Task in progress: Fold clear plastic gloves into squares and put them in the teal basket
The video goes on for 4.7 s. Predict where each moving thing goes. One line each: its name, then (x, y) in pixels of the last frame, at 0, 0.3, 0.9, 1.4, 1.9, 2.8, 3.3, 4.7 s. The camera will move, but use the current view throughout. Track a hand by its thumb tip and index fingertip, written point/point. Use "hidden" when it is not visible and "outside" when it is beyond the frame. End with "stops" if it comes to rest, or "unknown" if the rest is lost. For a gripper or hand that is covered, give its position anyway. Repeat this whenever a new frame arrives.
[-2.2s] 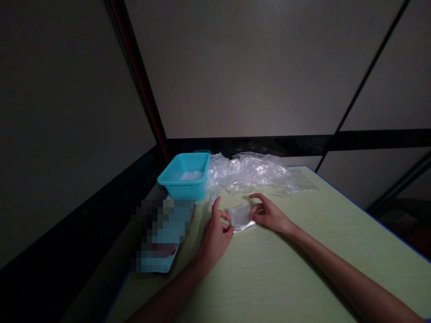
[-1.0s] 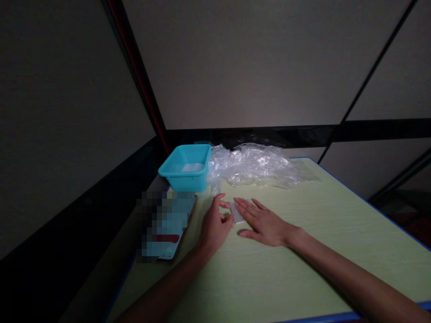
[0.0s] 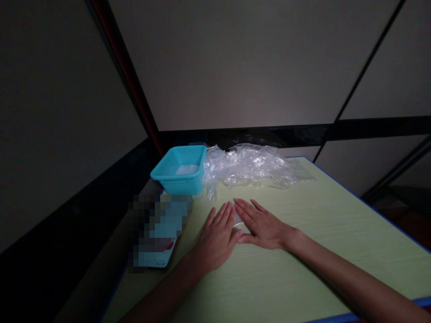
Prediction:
left hand: (240, 231)/(238, 211) (241, 232)/(238, 211) (237, 224)/(230, 200) (242, 237)/(246, 214) (239, 239)/(233, 203) (236, 221)/(229, 195) (237, 220)/(223, 192) (193, 206)/(197, 179)

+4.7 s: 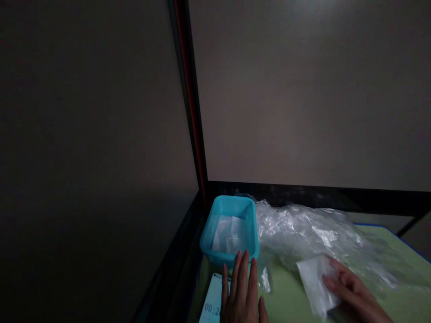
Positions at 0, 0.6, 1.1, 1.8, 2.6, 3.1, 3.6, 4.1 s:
folded clear plastic glove: hidden (242, 186) (258, 192) (266, 188) (264, 189) (264, 189) (259, 192) (231, 215)
left hand: (248, 299)/(257, 261) (252, 301)/(260, 262) (241, 211)/(243, 210) unknown

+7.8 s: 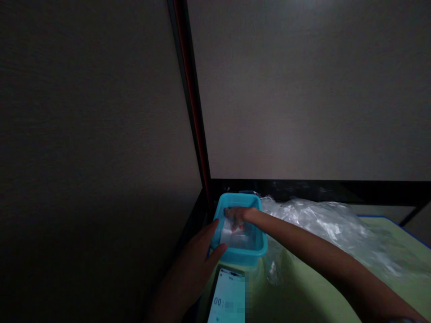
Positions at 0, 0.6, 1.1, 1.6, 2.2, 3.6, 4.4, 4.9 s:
clear plastic glove: hidden hidden hidden hidden hidden (330, 315) outside outside
left hand: (225, 243)/(222, 220) (224, 243)/(219, 222) (232, 238)/(227, 217) (298, 296)/(297, 284) (304, 298)/(296, 272) unknown

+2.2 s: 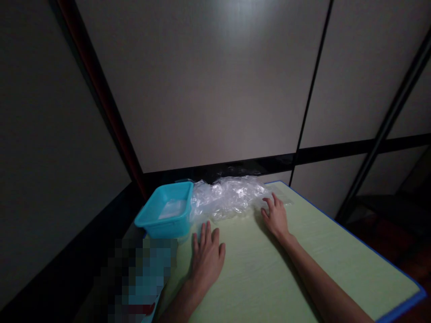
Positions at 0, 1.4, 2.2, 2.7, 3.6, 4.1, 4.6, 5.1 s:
clear plastic glove: hidden (220, 238) (241, 264) (236, 253) (256, 261) (247, 265) (249, 277) (249, 272)
right hand: (264, 209)/(262, 202) (236, 236)/(239, 239) (240, 240)/(242, 243) (241, 228)/(247, 234) (251, 216)/(252, 222) (258, 220)/(255, 216) (235, 251)/(227, 233) (241, 242)/(241, 230)

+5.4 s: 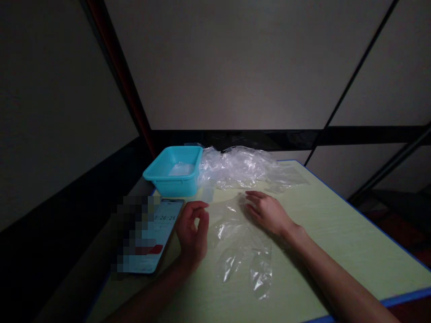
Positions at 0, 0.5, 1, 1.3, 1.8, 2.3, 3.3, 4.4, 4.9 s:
clear plastic glove: (244, 240) (254, 246) (253, 248) (254, 248) (255, 243) (254, 241) (259, 243) (256, 244) (255, 244)
left hand: (207, 212)/(208, 210) (225, 223)/(231, 210) (224, 230)/(227, 210) (227, 230)/(226, 210) (230, 229)/(226, 209) (227, 226)/(215, 207) (243, 250)/(235, 218) (241, 286)/(220, 222) (242, 283)/(219, 221)
right hand: (246, 207)/(244, 202) (235, 230)/(238, 202) (221, 239)/(222, 207) (226, 236)/(227, 206) (257, 211)/(259, 191) (258, 212)/(261, 191) (237, 240)/(227, 214) (236, 247)/(224, 218) (232, 263)/(221, 226)

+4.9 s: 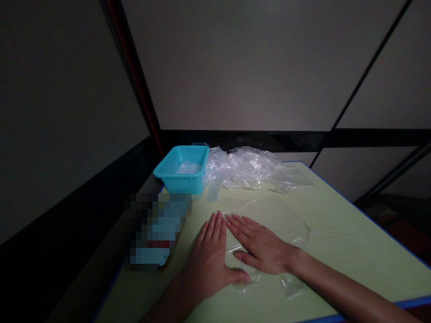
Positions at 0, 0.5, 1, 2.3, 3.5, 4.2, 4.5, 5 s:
clear plastic glove: (261, 242) (259, 242) (259, 242) (252, 239) (253, 234) stops
left hand: (247, 279)/(225, 219) (247, 280)/(225, 221) (241, 286)/(226, 221) outside/(279, 301) (273, 284)/(284, 294) (262, 275)/(271, 262) (261, 270)/(271, 262) (260, 278)/(270, 261)
right hand: (238, 259)/(227, 224) (269, 226)/(260, 203) (274, 221)/(268, 201) (270, 221)/(269, 202) stops

